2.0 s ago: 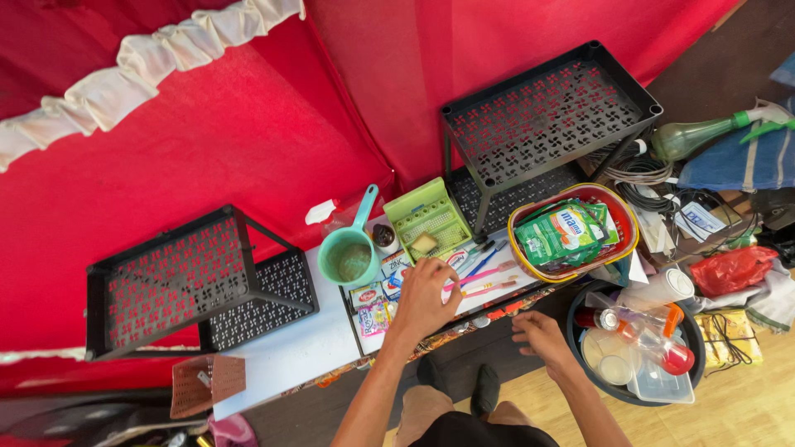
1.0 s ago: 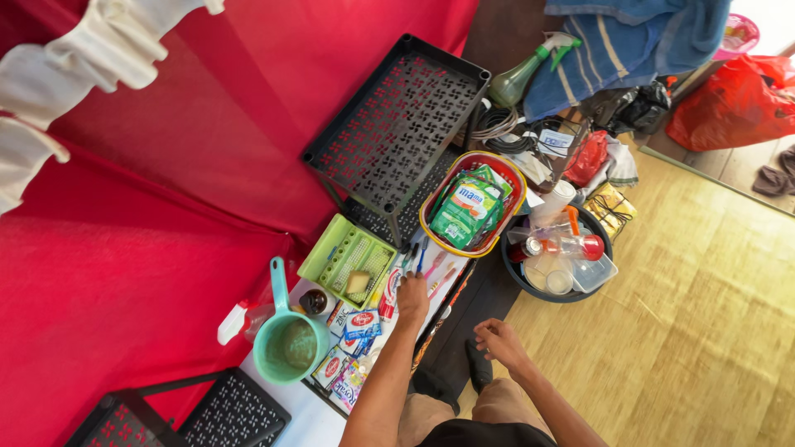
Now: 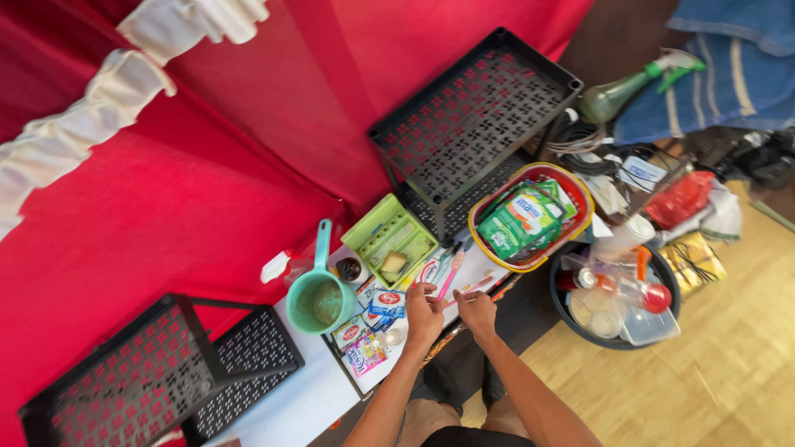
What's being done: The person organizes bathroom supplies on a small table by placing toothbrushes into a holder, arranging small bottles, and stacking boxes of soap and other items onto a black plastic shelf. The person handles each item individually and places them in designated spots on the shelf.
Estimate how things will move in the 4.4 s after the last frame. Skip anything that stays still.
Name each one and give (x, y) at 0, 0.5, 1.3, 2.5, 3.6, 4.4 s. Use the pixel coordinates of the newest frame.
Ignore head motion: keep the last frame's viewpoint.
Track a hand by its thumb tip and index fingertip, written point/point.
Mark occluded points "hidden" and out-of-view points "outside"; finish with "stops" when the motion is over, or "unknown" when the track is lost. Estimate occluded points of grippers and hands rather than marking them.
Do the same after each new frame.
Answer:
bright pink toothbrush: (450, 276) (415, 303) (398, 324) outside outside (173, 445)
yellow and white toothbrush: (476, 286) (471, 285) (478, 273) (313, 400) (208, 432) (209, 426)
left hand: (442, 300)/(433, 288) (418, 331)/(409, 320) (409, 352)/(398, 341) outside outside outside
right hand: (456, 291)/(465, 302) (449, 290)/(454, 302) (451, 279)/(455, 293) outside/(277, 444) outside outside

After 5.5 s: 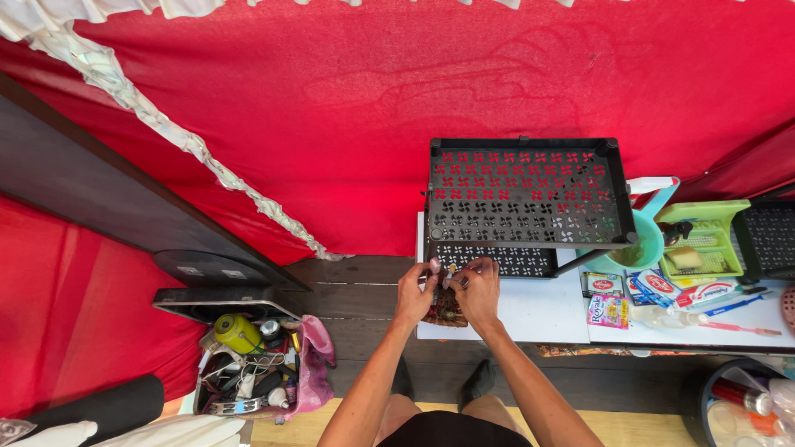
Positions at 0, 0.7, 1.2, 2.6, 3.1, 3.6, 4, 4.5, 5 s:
bright pink toothbrush: (434, 272) (445, 279) (450, 279) (466, 289) stops
yellow and white toothbrush: (451, 271) (462, 277) (475, 281) (485, 278) (487, 283) (481, 283) stops
pale pink toothbrush: (740, 328) (740, 328) (740, 328) (740, 328) (740, 328) (740, 328) (740, 328) (740, 328) (758, 332)
brown perforated holder: (445, 307) (459, 312) (457, 312) (459, 307) (461, 310) (454, 304) stops
left hand: (435, 276)/(432, 266) (446, 282)/(443, 274) (449, 288)/(441, 271) (444, 300)/(434, 274) (458, 295)/(455, 268) (602, 369)/(607, 359) outside outside (760, 324)/(753, 314)
right hand: (449, 283)/(457, 281) (461, 286)/(471, 275) (460, 290)/(474, 278) (472, 289)/(483, 278) (474, 294)/(492, 276) (579, 377)/(607, 350) outside (771, 402)/(762, 402) (772, 328)/(780, 356)

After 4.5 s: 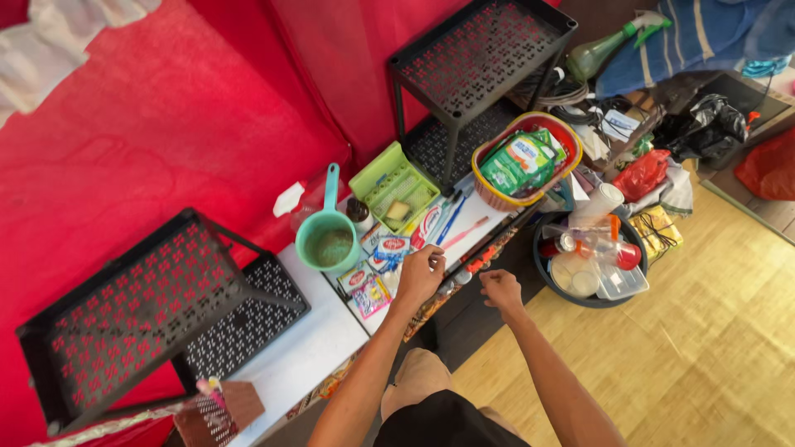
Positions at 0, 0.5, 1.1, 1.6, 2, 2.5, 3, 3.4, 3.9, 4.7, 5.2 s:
blue toothbrush: (451, 220) (451, 220) (451, 203) (446, 227) (411, 261) (298, 445) outside outside (139, 430) (156, 445) (162, 443)
pale pink toothbrush: (463, 233) (468, 224) (476, 227) (485, 252) (462, 254) (374, 337) (272, 405) (219, 390) (184, 393) (176, 421) (173, 416)
left hand: (443, 259)/(442, 252) (451, 222)/(446, 217) (451, 211)/(448, 205) (451, 246)/(444, 233) (435, 266)/(427, 268) outside outside outside (120, 446)/(117, 444) outside (158, 444)/outside
right hand: (482, 276)/(484, 278) (459, 219)/(484, 231) (472, 221)/(471, 231) (488, 241)/(491, 246) (466, 248)/(463, 252) (367, 349)/(363, 349) (251, 428)/(253, 424) (195, 410)/(197, 400) (151, 418)/(151, 412) (159, 439)/(152, 438) (170, 421)/(160, 425)

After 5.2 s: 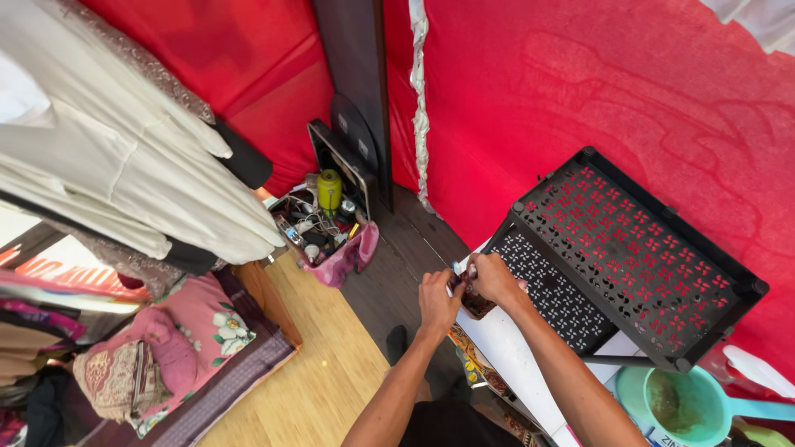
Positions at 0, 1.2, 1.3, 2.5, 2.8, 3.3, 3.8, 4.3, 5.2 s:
bright pink toothbrush: hidden hidden hidden hidden (517, 285) (496, 267) (504, 267) stops
yellow and white toothbrush: hidden hidden hidden hidden (518, 298) (506, 276) stops
pale pink toothbrush: (471, 271) (469, 274) (472, 276) (469, 285) stops
left hand: (463, 284)/(455, 279) (462, 294)/(446, 281) (461, 296)/(444, 279) (522, 301)/(523, 292) (518, 281)/(522, 277) (499, 256)/(503, 251) (489, 248)/(498, 238) (546, 330)/(553, 325) outside
right hand: (475, 281)/(471, 272) (484, 282)/(474, 268) (488, 279)/(477, 265) (523, 300)/(529, 297) (520, 296)/(527, 292) (505, 273)/(512, 265) (509, 273)/(524, 264) (550, 409)/(551, 410) outside

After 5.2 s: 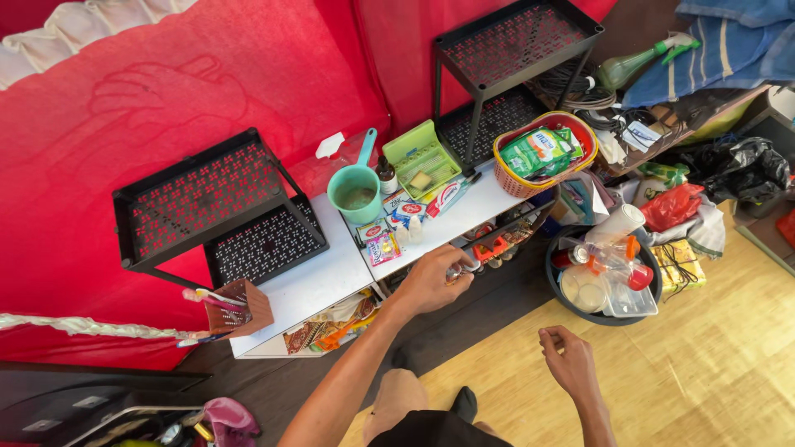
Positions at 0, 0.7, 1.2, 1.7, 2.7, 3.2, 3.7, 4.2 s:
black and grey toothbrush: (462, 189) (462, 189) (462, 189) (472, 191) (491, 197) (503, 192) (427, 237) (336, 298)
red and white toothpaste tube: (445, 197) (445, 197) (445, 197) (447, 181) (455, 183) (453, 155) (330, 278) (241, 363)
left hand: (470, 279)/(470, 268) (461, 188)/(460, 179) (450, 180)/(447, 174) (453, 189)/(446, 179) (450, 186)/(449, 178) (463, 151)/(455, 151) (338, 279)/(330, 276) (239, 371)/(229, 361)
right hand: (542, 331)/(544, 334) (493, 198)/(495, 201) (465, 171)/(472, 184) (470, 178)/(476, 180) (496, 182)/(499, 181) (504, 171)/(505, 172) (423, 227)/(424, 228) (308, 323)/(318, 315)

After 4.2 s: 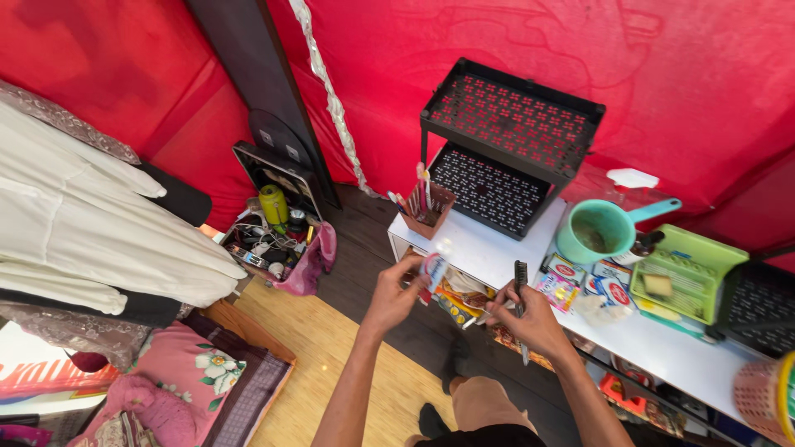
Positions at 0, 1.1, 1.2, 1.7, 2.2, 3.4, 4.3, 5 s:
black and grey toothbrush: (522, 308) (486, 196) (484, 200) (482, 213) (490, 192) (428, 198) (429, 207) hidden
red and white toothpaste tube: (432, 272) (443, 174) stops
left hand: (430, 278)/(431, 263) (387, 138)/(391, 129) (390, 138)/(395, 130) (404, 146)/(411, 141) (406, 153)/(411, 147) (375, 199)/(374, 193) (381, 192)/(380, 186) (460, 180)/(463, 175)
right hand: (494, 303)/(505, 306) (455, 191)/(474, 192) (454, 192)/(473, 193) (455, 202)/(471, 208) (478, 189)/(481, 187) (416, 202)/(416, 193) (419, 208)/(422, 188) (554, 273)/(563, 273)

